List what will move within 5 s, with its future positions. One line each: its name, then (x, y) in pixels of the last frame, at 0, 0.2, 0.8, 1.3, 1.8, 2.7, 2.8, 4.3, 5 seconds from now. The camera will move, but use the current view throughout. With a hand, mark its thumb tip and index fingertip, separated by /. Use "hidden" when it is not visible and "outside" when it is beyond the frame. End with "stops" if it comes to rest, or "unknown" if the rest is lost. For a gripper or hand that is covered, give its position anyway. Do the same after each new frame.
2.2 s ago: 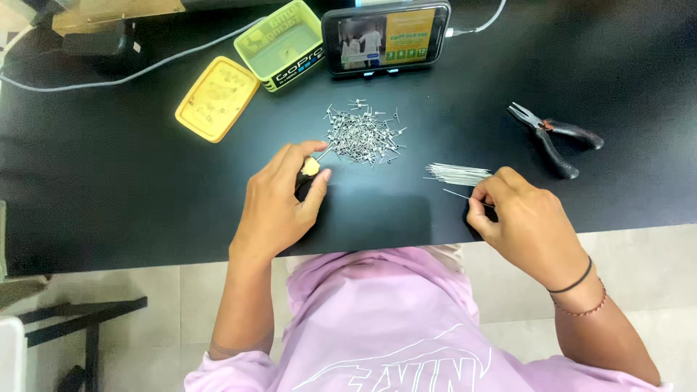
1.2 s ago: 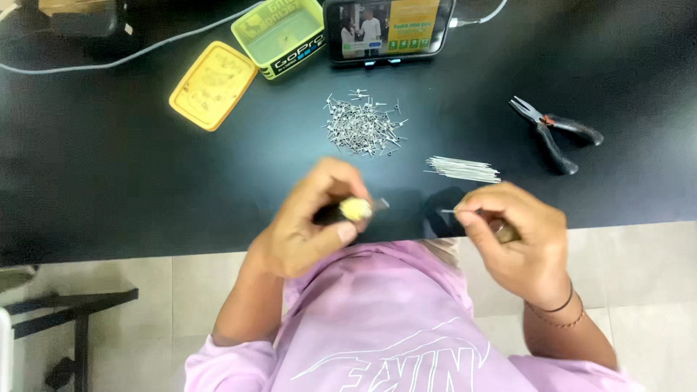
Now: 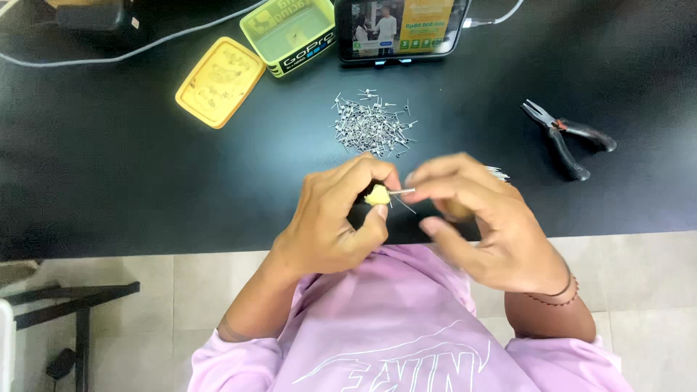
black and yellow tool with metal rod: (377, 196) (378, 194) (388, 190) (387, 189) (381, 185) (389, 181) (393, 186) (351, 151) (389, 229)
yellow winding handle: (457, 207) (446, 181) (419, 184) (415, 179) (410, 175) (422, 176) (422, 180) hidden hidden
thin metal wire: (404, 204) (403, 201) (407, 217) (398, 199) (392, 193) (402, 192) (403, 173) hidden hidden
left hand: (381, 208)/(392, 191) (384, 209)/(388, 189) (393, 200)/(395, 184) (390, 195)/(407, 169) (380, 185)/(398, 164) (393, 188)/(394, 174) (398, 189)/(385, 177) (353, 163)/(347, 144) (389, 234)/(395, 222)
right hand: (416, 223)/(405, 204) (451, 192)/(457, 175) (423, 191)/(427, 170) (462, 105)/(443, 116) (452, 92)/(438, 48) (419, 184)/(429, 171) (422, 174)/(425, 177) (491, 179)/(489, 181) (433, 202)/(422, 212)

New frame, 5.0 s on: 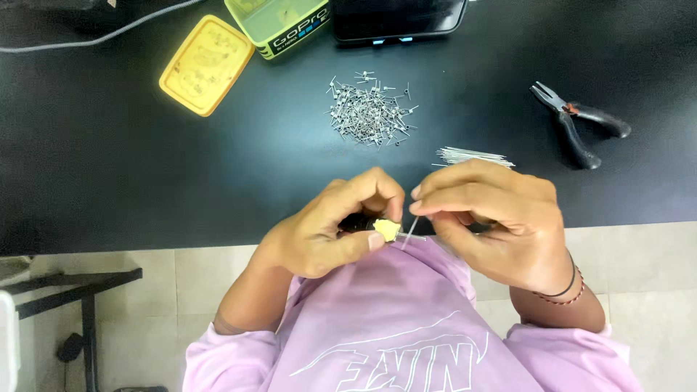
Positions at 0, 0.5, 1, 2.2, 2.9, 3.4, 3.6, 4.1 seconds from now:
black and yellow tool with metal rod: (386, 229) (386, 227) (375, 190) (397, 190) (389, 186) (392, 182) (389, 180) (347, 127)
yellow winding handle: hidden hidden (453, 200) (424, 181) (421, 179) (424, 177) (422, 174) hidden
thin metal wire: (411, 231) (400, 228) (403, 197) (406, 200) (402, 181) (404, 177) (402, 175) hidden
left hand: (385, 236)/(393, 221) (385, 235)/(393, 221) (379, 201)/(390, 183) (397, 197)/(420, 164) (390, 188)/(383, 177) (389, 183)/(389, 175) (389, 183)/(383, 171) (303, 146)/(329, 126)
right hand: (434, 197)/(421, 210) (422, 204)/(411, 215) (413, 220)/(403, 199) (450, 172)/(420, 173) (422, 169)/(430, 175) (435, 154)/(446, 199) (430, 163)/(430, 181) (478, 174)/(477, 164)

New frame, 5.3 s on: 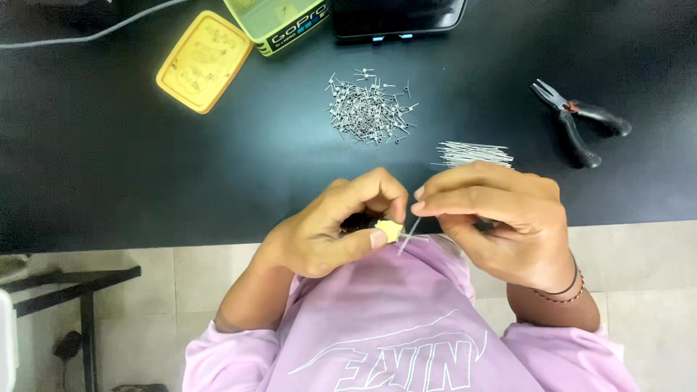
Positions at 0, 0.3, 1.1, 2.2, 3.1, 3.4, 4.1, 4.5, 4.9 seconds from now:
black and yellow tool with metal rod: (388, 230) (386, 230) (372, 188) (398, 186) (392, 180) (392, 179) (363, 165) (347, 157) (392, 229)
yellow winding handle: hidden hidden (444, 174) (423, 178) (418, 171) (426, 174) (482, 179) (511, 182) (502, 191)
thin metal wire: (409, 235) (400, 232) (397, 196) hidden hidden (406, 175) hidden hidden hidden
left hand: (388, 234)/(396, 222) (387, 234)/(393, 223) (371, 202)/(384, 185) (395, 190)/(421, 162) (386, 182)/(411, 158) (394, 179)/(390, 171) (302, 146)/(327, 117) (355, 168)/(342, 144) (395, 235)/(400, 222)
right hand: (440, 196)/(421, 213) (432, 197)/(415, 215) (459, 183)/(446, 193) (451, 162)/(427, 190) (442, 154)/(423, 177) (438, 154)/(447, 198) (476, 176)/(473, 169) (487, 166)/(487, 165) (439, 194)/(426, 212)

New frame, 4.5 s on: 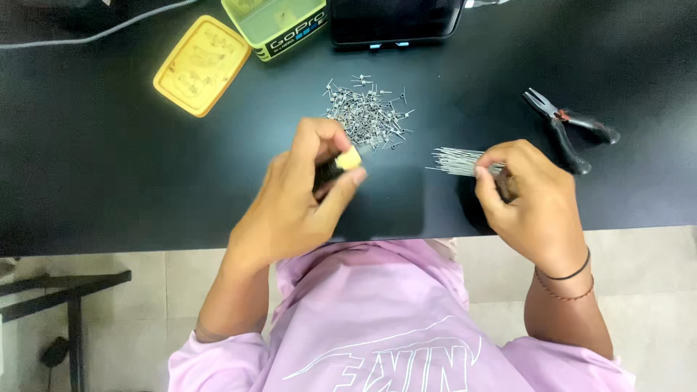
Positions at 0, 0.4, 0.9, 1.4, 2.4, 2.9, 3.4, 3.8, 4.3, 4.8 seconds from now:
black and yellow tool with metal rod: (345, 161) (390, 232) (389, 228) (383, 199) (389, 190) (396, 193) (393, 188) (392, 187) (387, 184) (404, 198)
yellow winding handle: (505, 187) (497, 196) (485, 208) (471, 223) (425, 184) (428, 188) (428, 184) (427, 182) (422, 177) (430, 192)
thin metal wire: hidden (410, 234) (405, 228) (406, 224) (408, 215) (407, 214) (402, 162) (406, 178) (401, 150) (408, 165)
left hand: (353, 172)/(341, 148) (394, 237)/(398, 226) (391, 234)/(397, 225) (385, 210)/(401, 193) (396, 200)/(400, 183) (393, 194)/(406, 179) (398, 206)/(385, 174) (407, 206)/(407, 162) (392, 191)/(420, 158) (402, 202)/(421, 177)
right hand: (483, 171)/(482, 170) (437, 198)/(423, 216) (432, 196)/(416, 215) (416, 213)/(410, 208) (428, 192)/(436, 169) (427, 204)/(444, 177) (432, 185)/(443, 177) (431, 185)/(444, 179) (429, 196)/(443, 155) (448, 159)/(470, 202)

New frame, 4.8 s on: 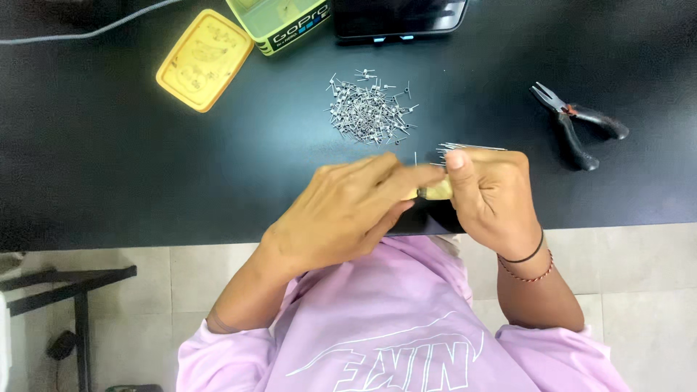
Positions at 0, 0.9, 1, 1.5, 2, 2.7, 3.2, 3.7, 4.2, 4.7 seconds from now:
black and yellow tool with metal rod: (411, 195) (398, 179) (395, 177) (394, 183) (401, 187) (346, 132) (343, 134) (394, 233) (393, 227) (378, 186)
yellow winding handle: (437, 189) (429, 173) (428, 171) (433, 174) (431, 181) (516, 179) hidden hidden hidden (451, 173)
thin metal wire: (415, 161) (409, 181) (408, 183) (408, 175) (413, 178) hidden hidden hidden hidden hidden
thin metal wire: hidden hidden hidden hidden hidden hidden hidden (412, 234) (406, 229) (403, 193)
left hand: (409, 199)/(428, 174) (392, 179)/(408, 166) (398, 182)/(400, 167) (397, 189)/(388, 173) (403, 187)/(395, 182) (346, 139)/(360, 86) (343, 143)/(338, 127) (394, 239)/(398, 222) (393, 238)/(399, 224) (379, 200)/(391, 180)
right hand: (455, 156)/(478, 200) (427, 191)/(445, 165) (430, 181)/(444, 160) (436, 181)/(441, 161) (442, 166)/(451, 204) (491, 163)/(482, 156) (492, 167)/(489, 170) (444, 197)/(426, 211) (438, 196)/(419, 213) (462, 190)/(439, 191)

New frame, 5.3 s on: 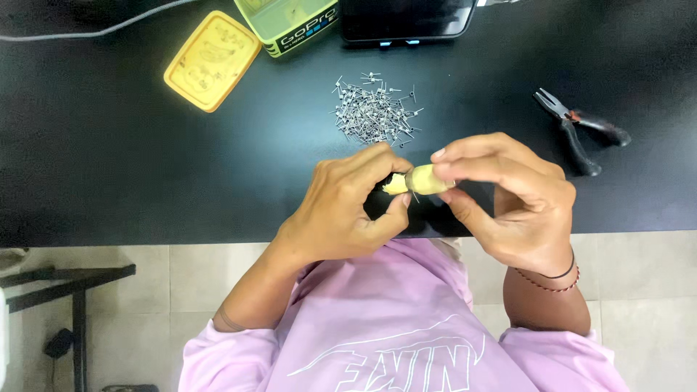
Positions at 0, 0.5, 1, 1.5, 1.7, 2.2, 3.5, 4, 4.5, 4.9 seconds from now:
black and yellow tool with metal rod: (395, 185) (405, 188) (402, 182) (401, 182) (405, 182) (379, 151) (402, 234) (402, 232) (395, 203) (393, 194)
yellow winding handle: (429, 180) (433, 180) (432, 175) (433, 175) (437, 177) (495, 169) hidden hidden hidden (459, 184)
thin metal wire: (415, 197) (414, 201) (410, 191) (410, 186) (418, 178) hidden hidden hidden hidden hidden
thin metal wire: hidden hidden hidden hidden hidden hidden (428, 231) (417, 230) (417, 211) (418, 197)
left hand: (400, 195)/(405, 180) (405, 192)/(431, 162) (395, 187)/(421, 162) (397, 187)/(414, 168) (396, 182)/(402, 172) (387, 172)/(378, 148) (403, 242)/(408, 229) (403, 239)/(408, 228) (397, 213)/(412, 199) (400, 206)/(404, 188)
right hand: (444, 179)/(442, 177) (465, 169)/(432, 162) (435, 181)/(439, 153) (430, 191)/(446, 168) (448, 158)/(451, 189) (482, 172)/(473, 147) (452, 199)/(441, 214) (441, 206)/(429, 221) (426, 218)/(420, 215) (458, 200)/(479, 177)

